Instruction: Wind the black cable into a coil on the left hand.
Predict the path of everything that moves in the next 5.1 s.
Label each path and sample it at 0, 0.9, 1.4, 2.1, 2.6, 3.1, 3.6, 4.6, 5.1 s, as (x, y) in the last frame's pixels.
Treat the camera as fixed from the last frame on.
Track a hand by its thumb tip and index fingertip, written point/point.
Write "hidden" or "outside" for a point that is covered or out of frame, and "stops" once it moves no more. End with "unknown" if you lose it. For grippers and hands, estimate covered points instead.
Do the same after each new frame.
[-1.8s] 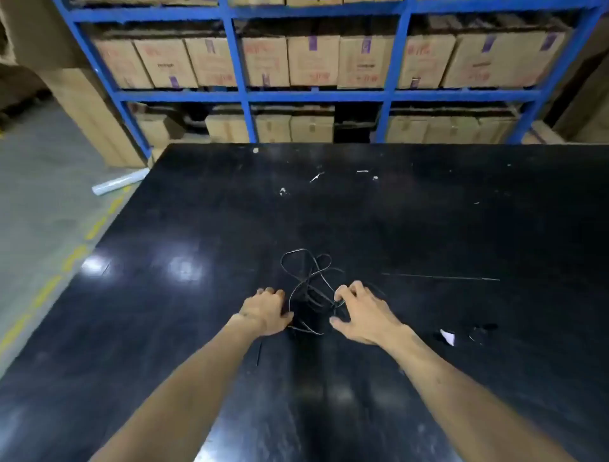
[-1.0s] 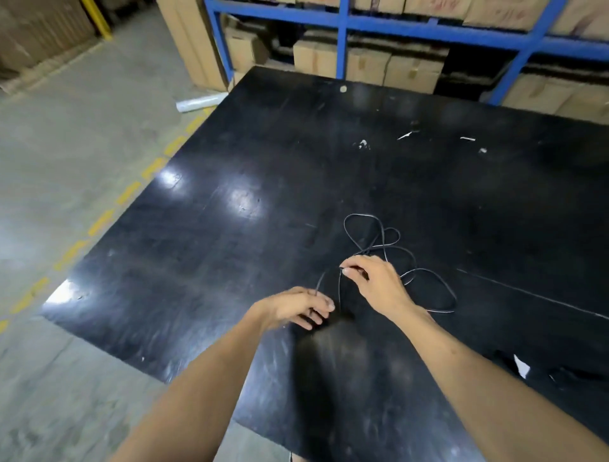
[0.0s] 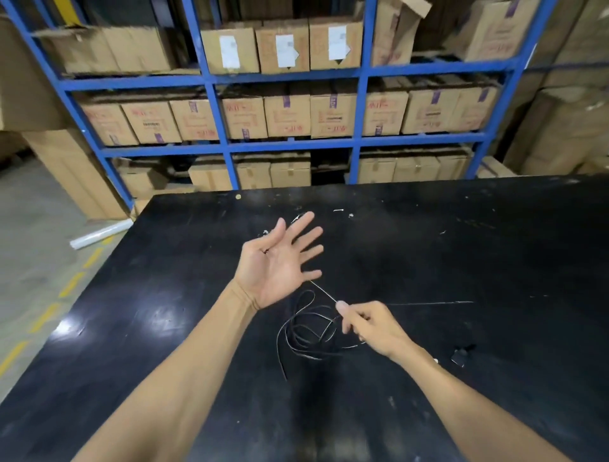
black cable: (311, 333) (337, 344) (373, 354) (333, 242) (358, 214) (265, 209) (358, 187) (379, 249) (389, 154)
left hand: (292, 224)/(321, 220) (288, 186)/(335, 191) (337, 255)/(360, 271) (264, 160)/(297, 171) (323, 172)/(370, 180) (246, 168)/(263, 182) (321, 142)/(374, 147) (361, 205)/(409, 219) (342, 122)/(398, 123)
right hand: (338, 303)/(347, 333) (351, 280)/(339, 291) (366, 244)/(358, 236) (371, 257)/(372, 264) (362, 217)/(348, 213) (396, 207)/(393, 209) (368, 200)/(367, 224) (409, 143)/(420, 145) (348, 233)/(349, 230)

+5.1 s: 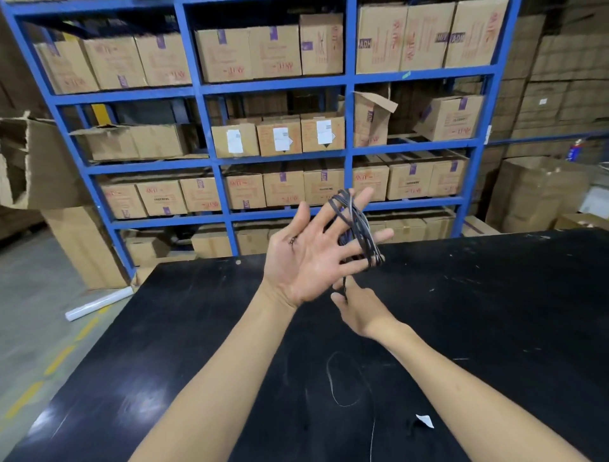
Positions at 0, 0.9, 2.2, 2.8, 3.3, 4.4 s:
black cable: (360, 229) (312, 277) (339, 291) (295, 244) (353, 286) (336, 232)
left hand: (319, 211)/(361, 209) (303, 252)/(323, 271) (325, 272)/(342, 291) (278, 220)/(301, 228) (336, 258)/(366, 265) (311, 211)/(350, 211)
right hand: (334, 293)/(336, 291) (355, 216)/(357, 236) (351, 203)/(347, 200) (346, 290)/(349, 303) (353, 241)/(345, 240) (348, 249)/(338, 253)

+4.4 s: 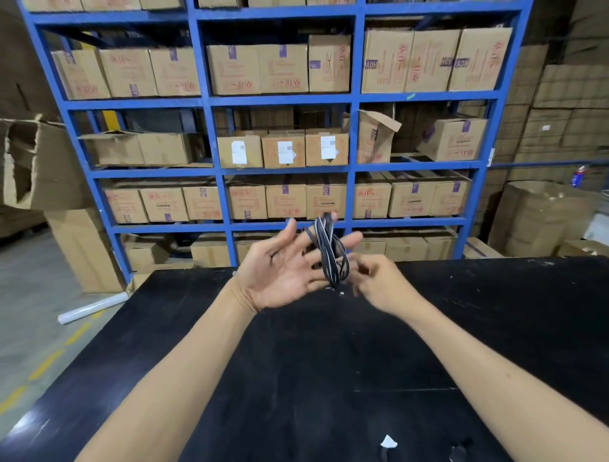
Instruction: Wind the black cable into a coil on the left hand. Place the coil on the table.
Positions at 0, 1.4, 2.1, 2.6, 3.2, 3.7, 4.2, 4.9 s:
black cable: (330, 251) (330, 247) (358, 262) (356, 267) (350, 278) (351, 286) (350, 310) (360, 332)
left hand: (305, 228)/(345, 230) (304, 228)/(334, 232) (317, 259)/(315, 280) (323, 278)/(328, 281) (342, 285)/(354, 288) (346, 294)/(352, 291) (342, 314)/(340, 300) (353, 316)/(361, 299)
right hand: (343, 268)/(332, 273) (339, 256)/(342, 261) (373, 262)/(380, 278) (371, 269)/(364, 281) (367, 271)/(357, 287) (369, 288)/(364, 295) (371, 303)/(368, 293) (369, 316)/(368, 265)

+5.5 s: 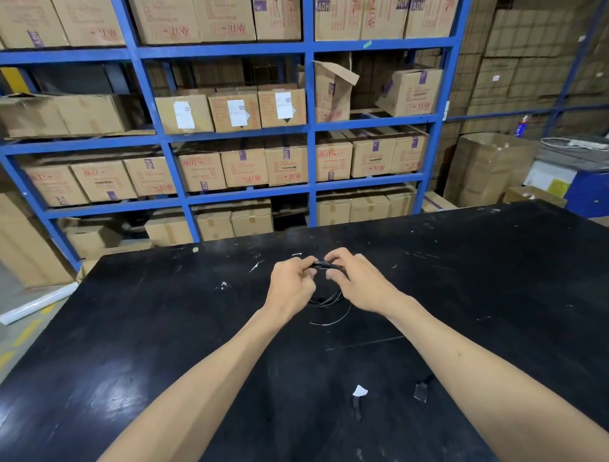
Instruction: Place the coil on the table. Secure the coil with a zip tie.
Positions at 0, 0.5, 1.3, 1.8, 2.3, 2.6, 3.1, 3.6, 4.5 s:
black cable: (324, 288) (338, 302) (319, 334) (312, 333) (338, 311) (341, 308) (339, 313) (336, 312) (334, 304)
black tie strip with white tab: (359, 396) (359, 396) (352, 360) (348, 340) (338, 306) (338, 281) (332, 284) (330, 291) (328, 277)
left hand: (308, 269)/(315, 264) (332, 286)/(337, 296) (303, 326)/(306, 332) (297, 325)/(297, 325) (321, 305)/(323, 304) (331, 301)/(333, 295) (329, 304)/(332, 295) (329, 295)/(332, 288) (322, 288)/(329, 283)
right hand: (331, 270)/(326, 258) (358, 285)/(344, 276) (345, 373)/(361, 370) (351, 349)/(346, 351) (338, 312)/(343, 306) (353, 307)/(351, 296) (347, 302)/(346, 296) (355, 313)/(351, 302) (334, 275)/(333, 266)

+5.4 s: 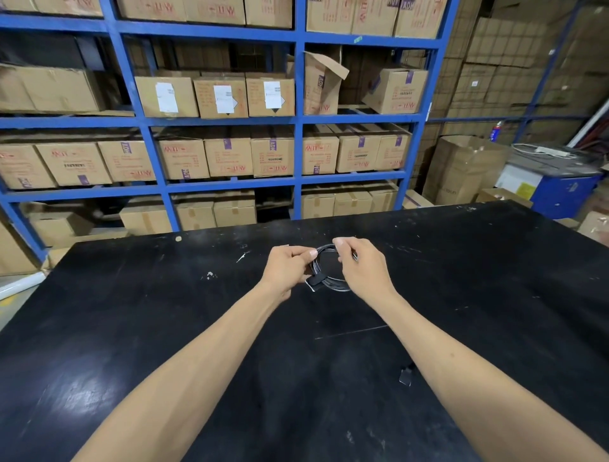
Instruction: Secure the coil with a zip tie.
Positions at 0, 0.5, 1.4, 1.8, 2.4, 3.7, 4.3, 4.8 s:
black cable: (332, 269) (334, 269) (349, 284) (377, 310) (375, 335) (390, 305) (393, 304) (390, 310)
black tie strip with white tab: (315, 281) (331, 295) (352, 310) (384, 335) (374, 357) (398, 320) (405, 320) (406, 325)
black tie strip with white tab: (406, 375) (406, 375) (406, 375) (406, 375) (406, 375) (398, 289) (398, 289) (389, 281)
left hand: (312, 253)/(317, 255) (313, 257)/(321, 257) (342, 271)/(342, 255) (371, 296)/(376, 296) (369, 326)/(370, 325) (388, 302)/(389, 295) (398, 288)/(390, 292) (384, 291)/(387, 285)
right hand: (340, 242)/(335, 241) (344, 252)/(343, 245) (357, 264)/(351, 260) (386, 296)/(382, 288) (417, 361)/(406, 349) (403, 298)/(404, 291) (400, 282)/(409, 283) (390, 296)/(391, 285)

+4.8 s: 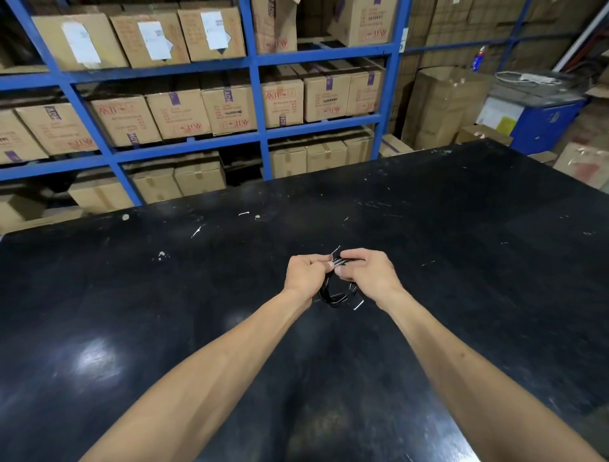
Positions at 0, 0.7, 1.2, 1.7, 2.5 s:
black cable: (338, 286) (338, 294) (330, 293) (321, 275) (348, 323)
black tie strip with white tab: (355, 301) (346, 322) (328, 323) (305, 271) (330, 317)
black tie strip with white tab: (337, 254) (346, 261) (348, 262) (346, 263) (368, 316)
left hand: (331, 266)/(334, 259) (334, 275)/(343, 270) (341, 272)/(342, 271) (309, 256)/(316, 274) (325, 319)/(330, 312)
right hand: (337, 271)/(339, 258) (354, 264)/(352, 266) (350, 267)/(346, 251) (353, 273)/(347, 265) (368, 320)/(366, 311)

